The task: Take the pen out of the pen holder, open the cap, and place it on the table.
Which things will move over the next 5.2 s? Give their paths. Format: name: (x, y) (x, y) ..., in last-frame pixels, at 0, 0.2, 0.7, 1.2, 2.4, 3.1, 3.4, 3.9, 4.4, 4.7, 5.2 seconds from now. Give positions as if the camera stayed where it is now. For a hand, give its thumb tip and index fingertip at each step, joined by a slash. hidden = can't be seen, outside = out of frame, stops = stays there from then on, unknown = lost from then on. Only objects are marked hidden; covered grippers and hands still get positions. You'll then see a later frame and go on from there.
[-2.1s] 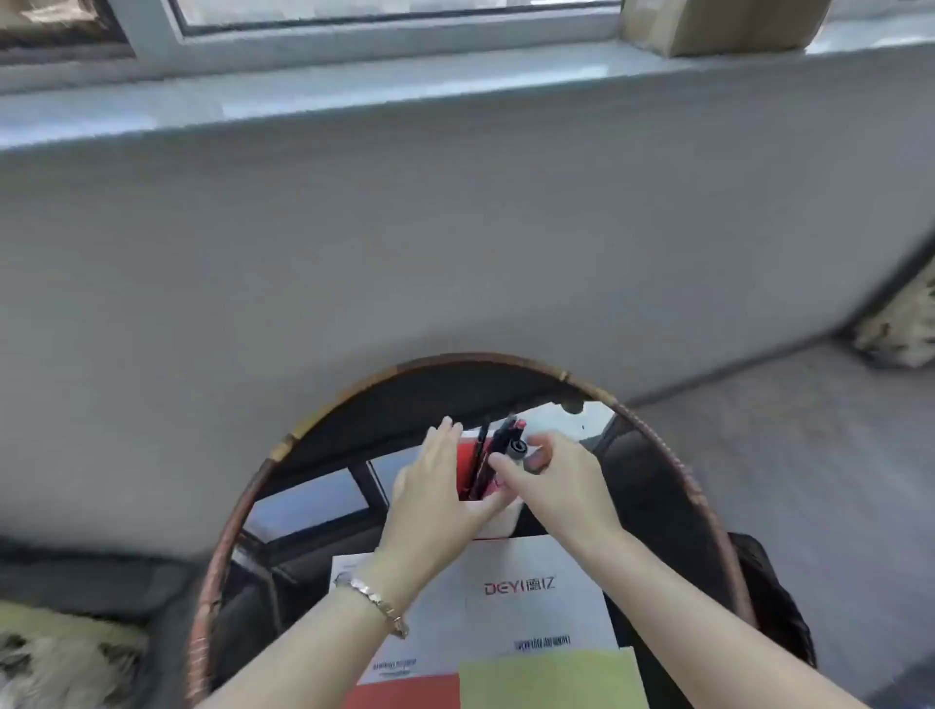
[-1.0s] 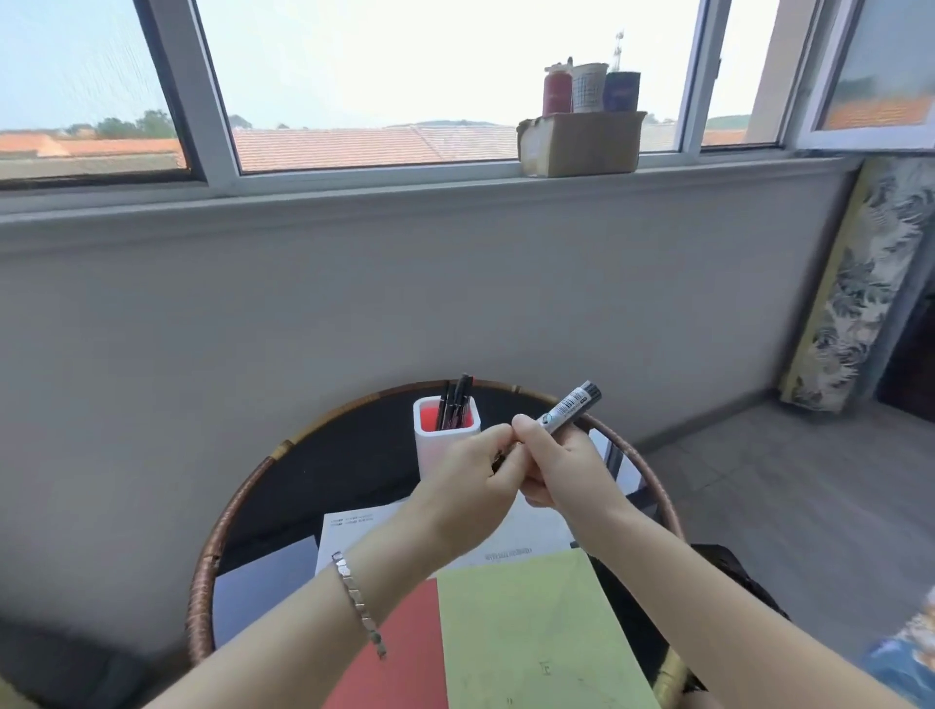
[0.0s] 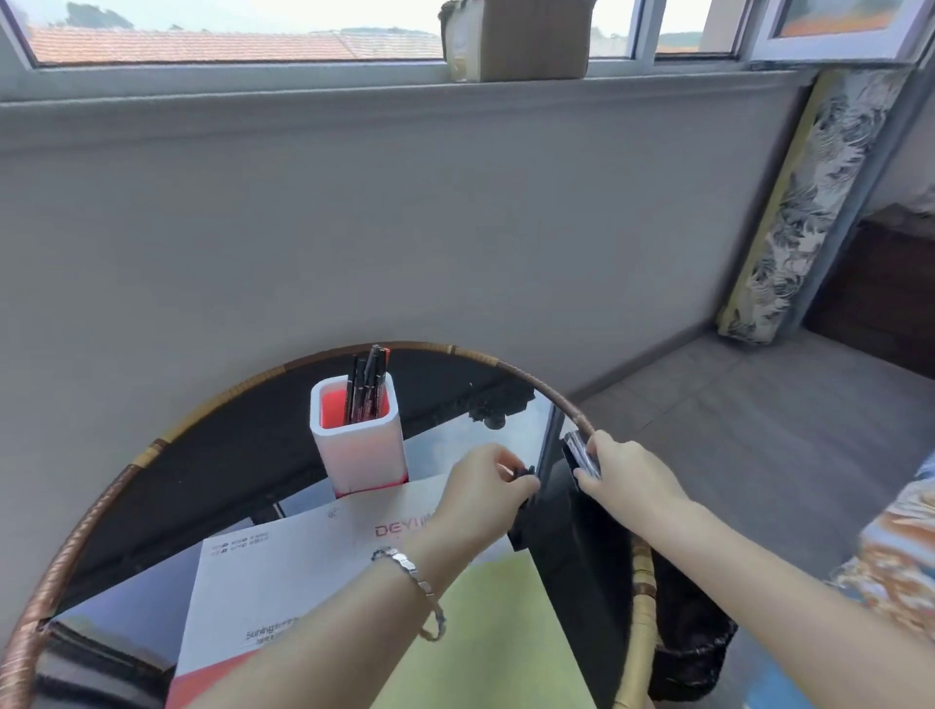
thick silver marker: (584, 460) (597, 465) hidden hidden (538, 517) stops
wide black marker cap: (526, 475) hidden hidden hidden hidden hidden hidden hidden hidden (574, 502) (574, 502)
black pen: hidden hidden hidden (257, 402) (240, 503) (519, 483) (556, 522) (488, 561) stops
black pen cap: hidden hidden hidden hidden (384, 488) (432, 527) (522, 518) (537, 531) stops
red and black pen: (381, 383) (381, 383) (381, 383) (381, 383) (381, 383) (381, 383) (381, 383) (381, 383) (376, 386) (329, 373) (391, 434)
red pen cap: hidden hidden hidden hidden hidden hidden hidden hidden hidden (221, 442) (274, 490)
left hand: (535, 471)/(529, 467) (586, 481)/(573, 475) (475, 454)/(477, 447) (290, 477)/(311, 475) (442, 462)/(459, 485) (441, 520)/(452, 504) (527, 518)/(519, 507) (427, 472)/(426, 463) (263, 479)/(277, 464) (336, 432)/(331, 383) (392, 452)/(381, 496)
right hand: (581, 461)/(597, 446) (592, 470)/(606, 461) (506, 420)/(502, 408) (369, 352)/(390, 380) (416, 432)/(415, 463) (528, 474)/(532, 461) (554, 464)/(549, 457) (447, 411)/(447, 403) (370, 347)/(385, 359) (365, 290)/(381, 323) (406, 414)/(402, 451)

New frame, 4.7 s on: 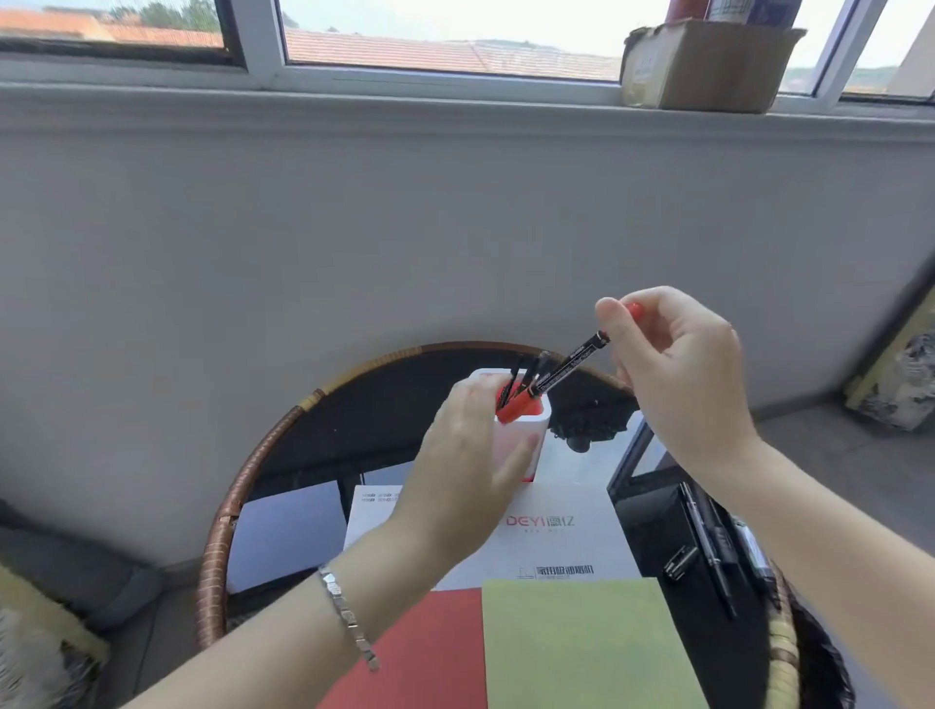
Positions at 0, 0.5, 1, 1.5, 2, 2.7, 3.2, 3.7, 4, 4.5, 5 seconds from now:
red and black pen: (567, 365) (660, 436) (697, 429) (688, 545) (709, 565) stops
red pen cap: (516, 406) (525, 456) (532, 498) (539, 534) (667, 546) (660, 551) stops
black pen: hidden hidden hidden hidden hidden (538, 400) (622, 420) (679, 477) (679, 474) (619, 537) (637, 540)
black pen cap: hidden hidden hidden hidden hidden hidden (560, 434) (543, 474) (535, 495) (524, 523) (611, 526)
left hand: (534, 419)/(530, 374) (601, 449)/(578, 487) (538, 448)/(536, 427) (530, 516)/(534, 525) (658, 533)/(649, 523) (466, 469)/(487, 453) (562, 435)/(572, 433) (600, 489)/(604, 521) (597, 493)/(594, 530) (527, 523)/(524, 523) (616, 521)/(598, 515)
right hand: (602, 297)/(607, 329) (606, 418)/(601, 451) (654, 393)/(647, 410) (636, 510)/(657, 506) (676, 495)/(673, 503) (530, 367)/(536, 398) (622, 364)/(611, 390) (593, 474)/(589, 490) (598, 470)/(589, 486) (590, 516)/(590, 514) (632, 495)/(618, 487)

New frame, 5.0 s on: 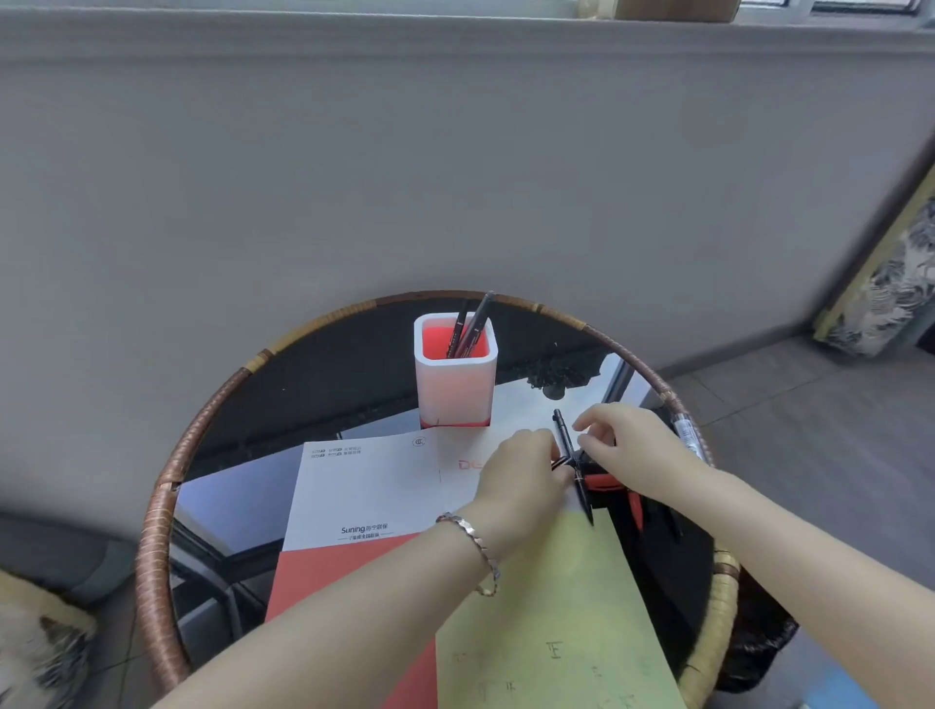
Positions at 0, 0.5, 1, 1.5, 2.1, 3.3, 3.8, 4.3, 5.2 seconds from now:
black pen: hidden (467, 329) (471, 269) (533, 376) (540, 391) (503, 422) stops
gray pen: (475, 325) (475, 325) (475, 325) (475, 325) (475, 325) (475, 325) (475, 325) (472, 321) (540, 367)
left hand: (567, 457)/(550, 452) (441, 434)/(450, 430) (418, 386)/(424, 355) (516, 411)/(498, 448) (520, 428)/(512, 466) (500, 431)/(488, 436) (473, 419)/(471, 425) (407, 379)/(425, 362) (498, 413)/(502, 458)
right hand: (582, 430)/(571, 424) (481, 298)/(499, 323) (514, 210)/(514, 225) (529, 365)/(526, 388) (536, 384)/(532, 403) (533, 381)/(541, 364) (519, 312)/(520, 298) (479, 274)/(484, 286) (508, 373)/(502, 396)

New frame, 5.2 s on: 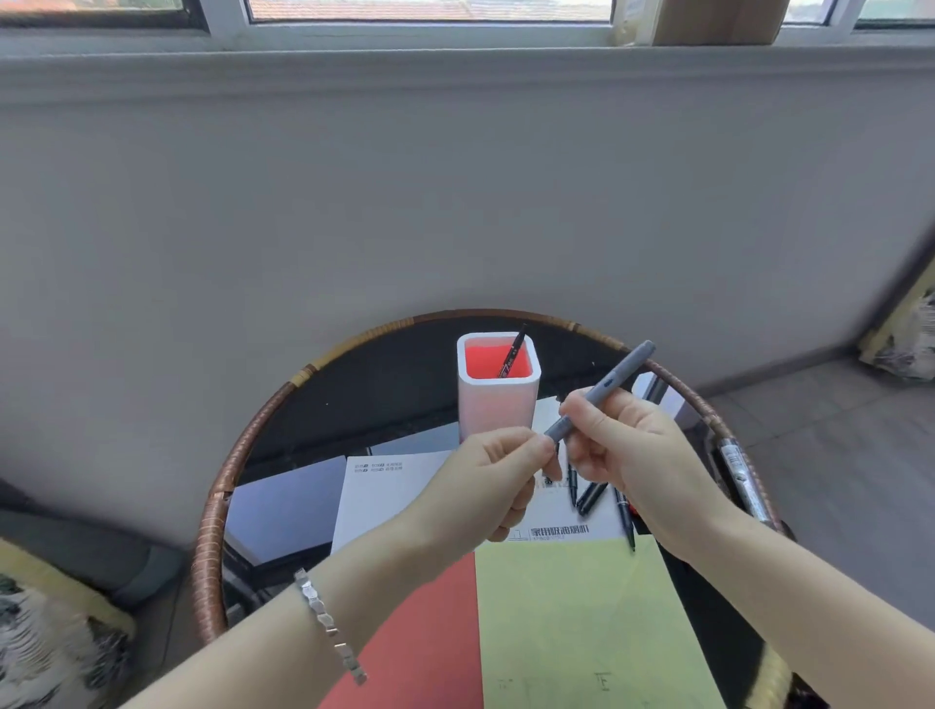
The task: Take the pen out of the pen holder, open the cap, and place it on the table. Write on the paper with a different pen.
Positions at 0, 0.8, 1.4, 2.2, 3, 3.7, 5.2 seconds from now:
gray pen: (599, 392) (546, 504) (522, 549) (535, 462) stops
gray pen cap: (557, 431) (513, 502) (481, 555) (428, 493) (523, 478) stops
black pen: (513, 354) (513, 354) (513, 354) (513, 354) (514, 356) (556, 326) (682, 540)
black pen cap: hidden hidden hidden hidden hidden (497, 368) (425, 478)
left hand: (550, 436)/(556, 482) (512, 498)/(473, 506) (485, 547)/(431, 561) (440, 476)/(450, 477) (480, 423)/(495, 414) (494, 385)/(483, 321) (400, 499)/(425, 478)
right hand: (560, 396)/(556, 419) (543, 512)/(576, 523) (527, 532)/(541, 542) (544, 474)/(534, 469) (508, 323)/(524, 310) (600, 269)/(655, 290) (615, 471)/(638, 508)

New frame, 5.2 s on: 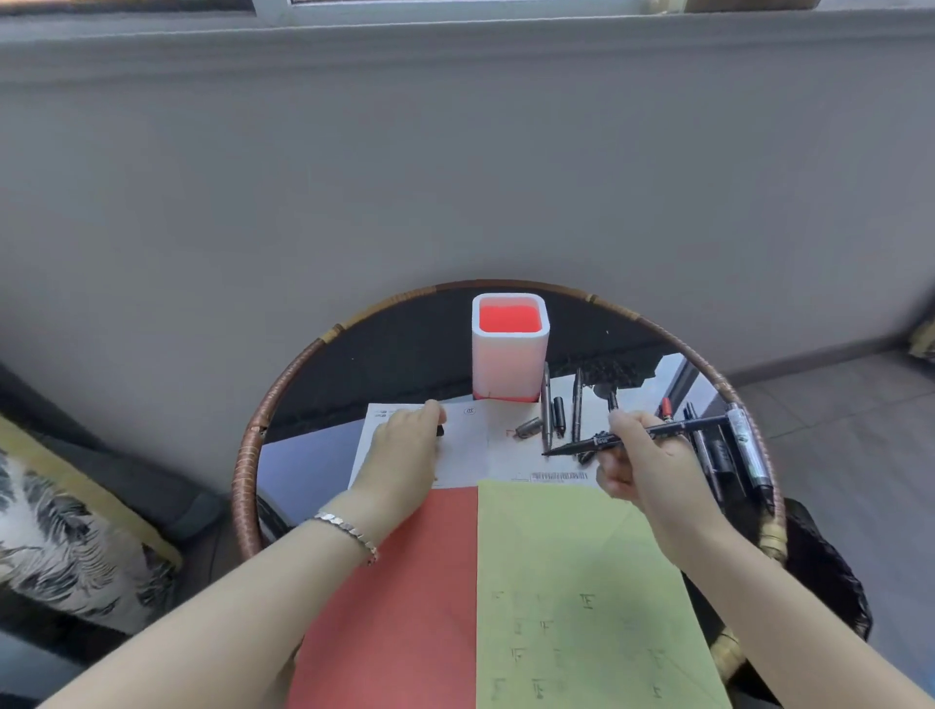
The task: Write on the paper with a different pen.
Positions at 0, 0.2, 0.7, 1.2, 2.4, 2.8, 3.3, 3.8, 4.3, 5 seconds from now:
black pen: (637, 434) (637, 444) (624, 475) (577, 458) (554, 457) (556, 457) (556, 457) (559, 458) (577, 455) (464, 417)
yellow paper sheet: (587, 599) (587, 599) (587, 599) (614, 601) (584, 580) stops
left hand: (412, 437)/(436, 422) (431, 441)/(445, 403) (544, 623)/(547, 527) (535, 626)/(527, 574) (524, 598)/(512, 548) (524, 599)/(512, 548) (524, 599)/(512, 549) (523, 598)/(509, 548) (524, 596)/(511, 543) (515, 588)/(505, 544)
right hand: (607, 412)/(624, 442) (606, 423)/(607, 443) (589, 438)/(563, 443) (525, 427)/(524, 455) (507, 457)/(520, 483) (508, 460)/(519, 486) (512, 464)/(524, 486) (507, 466)/(521, 491) (521, 459)/(535, 483) (462, 415)/(451, 401)

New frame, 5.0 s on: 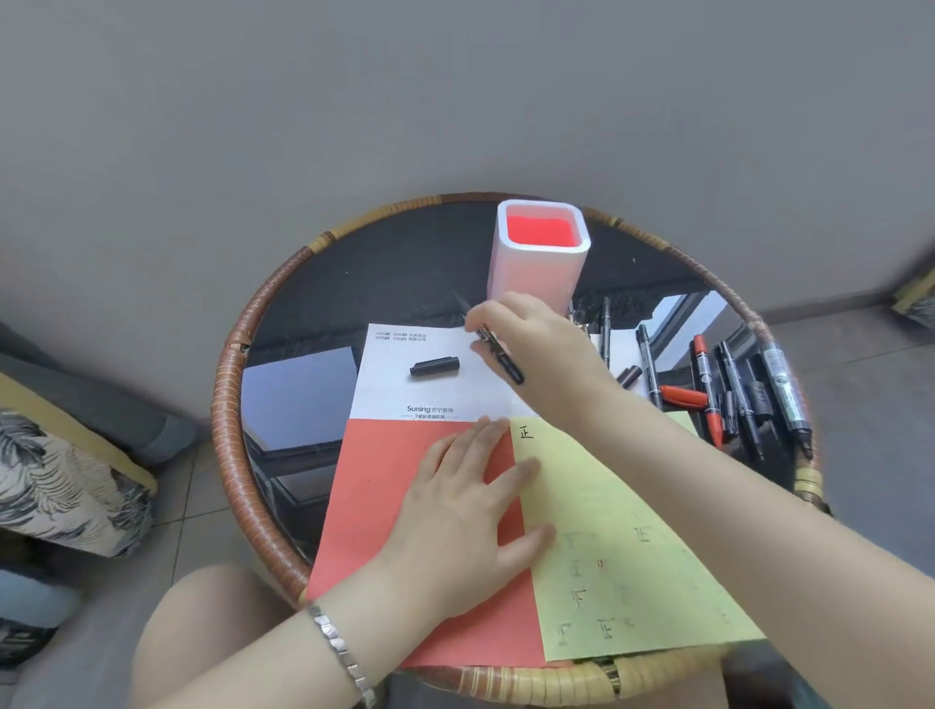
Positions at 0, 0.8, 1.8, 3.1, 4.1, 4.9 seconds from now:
gray pen: (569, 342) (571, 343) (658, 380) (633, 399) (633, 398) (667, 398)
black pen: (491, 342) (468, 364) stops
right hand: (488, 340)/(475, 323) (569, 350)/(576, 341) (587, 352)/(576, 366) (562, 393)/(581, 426) (560, 397)/(580, 427) (586, 360)/(599, 397)

